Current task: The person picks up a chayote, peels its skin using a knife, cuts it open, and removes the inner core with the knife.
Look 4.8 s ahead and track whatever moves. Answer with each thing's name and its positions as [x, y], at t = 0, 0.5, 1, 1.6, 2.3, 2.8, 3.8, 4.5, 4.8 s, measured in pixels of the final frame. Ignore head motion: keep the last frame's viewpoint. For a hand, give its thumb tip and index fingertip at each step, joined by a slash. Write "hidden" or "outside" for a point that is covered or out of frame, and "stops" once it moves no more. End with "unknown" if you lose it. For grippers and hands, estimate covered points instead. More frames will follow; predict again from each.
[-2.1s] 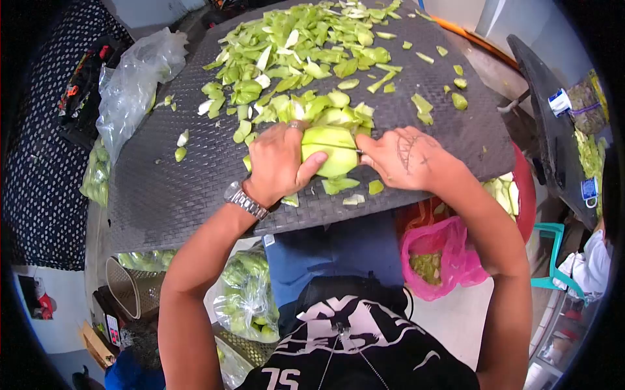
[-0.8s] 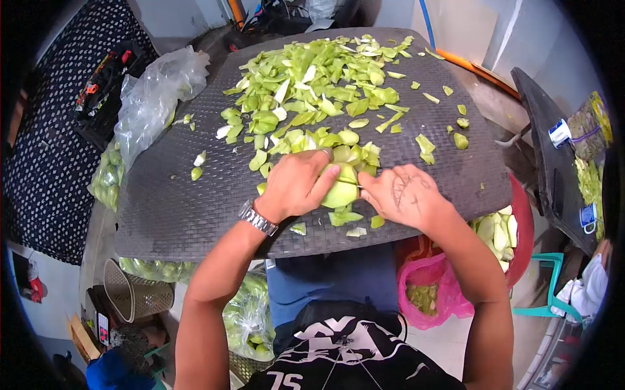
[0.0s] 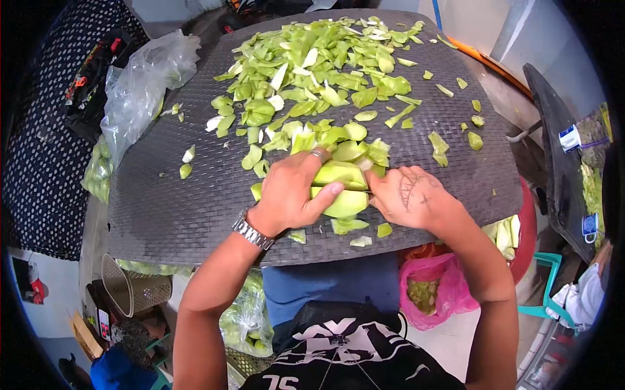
large kitchen knife with black handle: [367, 192] [353, 183] [397, 163] [399, 167] [393, 181] [362, 218] [341, 208] [347, 209] [345, 196]
peeled chayote half: [342, 203] [310, 203] [319, 197] [274, 138] [281, 123] [282, 126] [276, 128] [285, 137] [295, 143]
peeled chayote half: [341, 175] [336, 157] stops
left hand: [337, 184]/[326, 157] [313, 203]/[265, 177] [341, 207]/[287, 162] [234, 109]/[282, 90] [246, 95]/[297, 85] [251, 100]/[296, 88] [247, 98]/[292, 87] [261, 99]/[305, 97] [273, 105]/[314, 106]
right hand: [372, 197]/[381, 180] [364, 196]/[370, 206] [398, 174]/[386, 184] [400, 175]/[387, 182] [383, 181]/[396, 140] [356, 234]/[372, 174] [343, 226]/[348, 169] [349, 231]/[353, 174] [347, 222]/[353, 165]

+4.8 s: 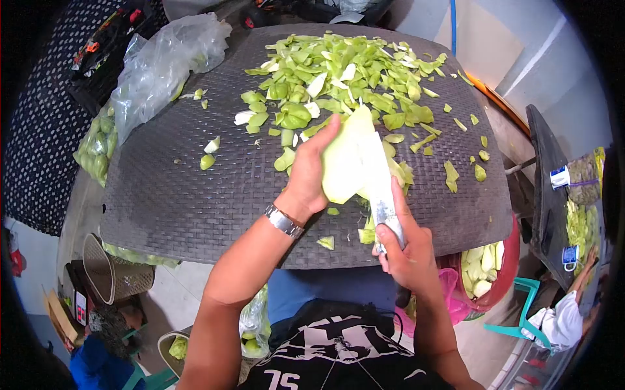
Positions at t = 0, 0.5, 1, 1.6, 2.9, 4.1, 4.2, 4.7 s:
large kitchen knife with black handle: [384, 211] [388, 203] [379, 217] [375, 224] [371, 224] [342, 201] stops
peeled chayote half: [348, 156] [346, 150] [338, 146] [339, 149] [335, 137] [319, 137] [318, 138] [309, 138]
left hand: [336, 117]/[368, 125] [347, 130]/[366, 115] [325, 114]/[357, 117] [321, 111]/[359, 117] [316, 106]/[352, 108] [290, 110]/[317, 98] [288, 111]/[316, 99] [278, 112]/[304, 100]
right hand: [383, 233]/[394, 184] [384, 220]/[395, 173] [377, 235]/[387, 185] [372, 245]/[382, 195] [367, 241]/[369, 192] [360, 261]/[341, 204] stops

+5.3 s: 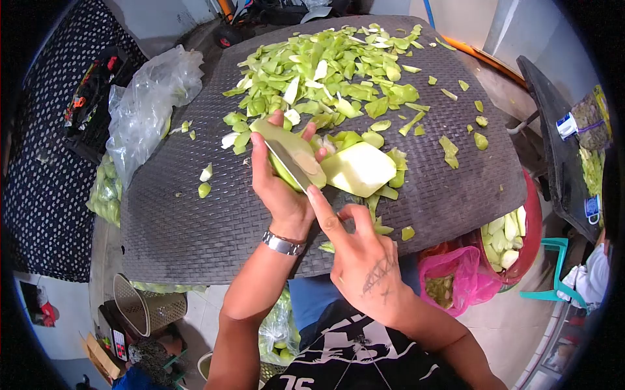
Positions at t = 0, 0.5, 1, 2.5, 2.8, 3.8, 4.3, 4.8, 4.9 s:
large kitchen knife with black handle: [310, 189] [309, 185] [308, 182] [356, 213] [349, 221] [346, 213] [344, 214] [346, 215] [352, 218]
peeled chayote half: [290, 155] [330, 159] [384, 184] [284, 135] [286, 140] [289, 144] [286, 146] [282, 145] [287, 142]
left hand: [246, 135]/[275, 116] [318, 127]/[305, 109] [388, 206]/[388, 169] [247, 110]/[289, 96] [244, 120]/[287, 98] [240, 137]/[280, 104] [246, 135]/[270, 106] [244, 135]/[268, 107] [250, 127]/[281, 103]
right hand: [340, 253]/[314, 191] [350, 262]/[334, 204] [353, 249]/[347, 238] [377, 251]/[370, 212] [371, 257]/[362, 218] [362, 244]/[355, 208] [357, 246]/[352, 210] [364, 238]/[346, 225] [374, 232]/[350, 244]

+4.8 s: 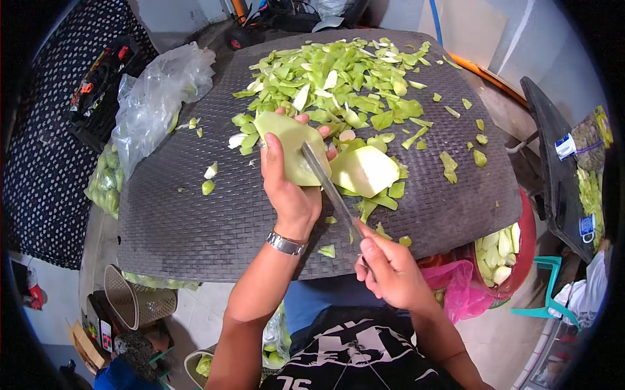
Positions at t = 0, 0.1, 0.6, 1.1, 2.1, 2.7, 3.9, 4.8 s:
large kitchen knife with black handle: [349, 220] [354, 223] [381, 215] [383, 217] [387, 204] [382, 200] [311, 175] [368, 201]
peeled chayote half: [293, 148] [298, 146] [318, 149] [318, 151] [340, 167] [341, 168] [308, 152] [306, 146]
left hand: [259, 136]/[282, 112] [265, 129]/[294, 108] [294, 123]/[331, 116] [289, 121]/[331, 118] [322, 128]/[360, 137] [334, 144]/[352, 138] [292, 149]/[294, 129] [271, 121]/[306, 113]
right hand: [365, 243]/[348, 230] [375, 237]/[350, 248] [389, 234]/[390, 245] [391, 238]/[393, 250] [391, 229]/[392, 235] [384, 215]/[378, 223] [307, 190]/[340, 141] [374, 213]/[367, 210]

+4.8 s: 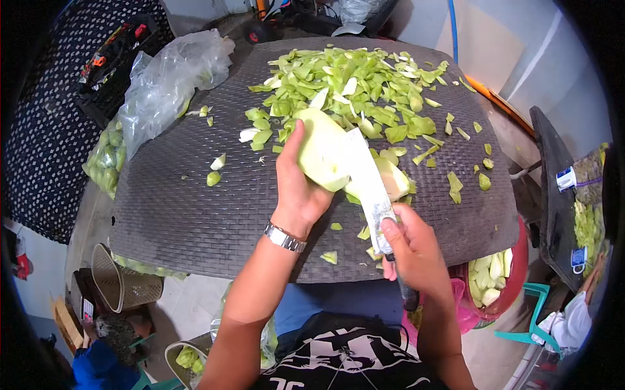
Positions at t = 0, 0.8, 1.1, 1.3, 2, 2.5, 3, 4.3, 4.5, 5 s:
large kitchen knife with black handle: [379, 213] [371, 220] [370, 225] [372, 221] [369, 222] [370, 221] [364, 227] [352, 225] [351, 221] [353, 219]
peeled chayote half: [323, 150] [334, 158] [337, 161] [339, 158] [334, 151] [341, 154] [338, 151] [318, 152] [322, 155] [315, 157]
left hand: [292, 120]/[327, 117] [312, 127]/[342, 126] [320, 129]/[345, 127] [325, 135]/[350, 130] [315, 130]/[348, 121] [315, 132]/[353, 124] [312, 130]/[347, 120] [282, 126]/[317, 111] [285, 130]/[324, 119] [280, 133]/[320, 125]
right hand: [384, 224]/[377, 221] [368, 229]/[366, 228] [366, 237]/[364, 236] [368, 234]/[366, 233] [365, 236]/[362, 232] [367, 235]/[362, 235] [360, 238]/[351, 240] [366, 252]/[359, 220] [361, 246]/[357, 214] [362, 243]/[360, 213]

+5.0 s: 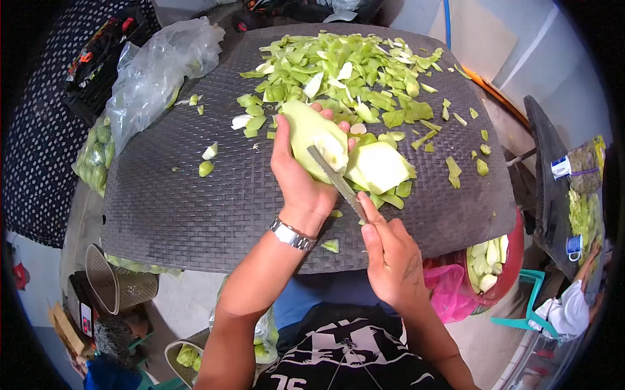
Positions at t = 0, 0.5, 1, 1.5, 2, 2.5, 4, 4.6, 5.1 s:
large kitchen knife with black handle: [355, 205] [351, 188] [350, 184] [375, 178] [379, 203] [364, 210] [436, 176] [441, 191] [450, 174]
peeled chayote half: [314, 141] [327, 148] [320, 146] [326, 145] [327, 138] [329, 140] [315, 134] [316, 134] [338, 196]
left hand: [278, 116]/[319, 107] [290, 125]/[328, 114] [281, 117]/[312, 105] [305, 114]/[327, 107] [307, 111]/[333, 103] [302, 108]/[337, 106] [324, 121]/[318, 111] [316, 118]/[314, 114] [341, 210]/[360, 173]
right hand: [366, 230]/[363, 198] [362, 213]/[363, 181] [356, 206]/[353, 190] [382, 193]/[377, 206] [385, 214]/[383, 221] [364, 211]/[356, 223] [435, 164]/[428, 169] [436, 182]/[431, 187] [433, 199]/[444, 182]

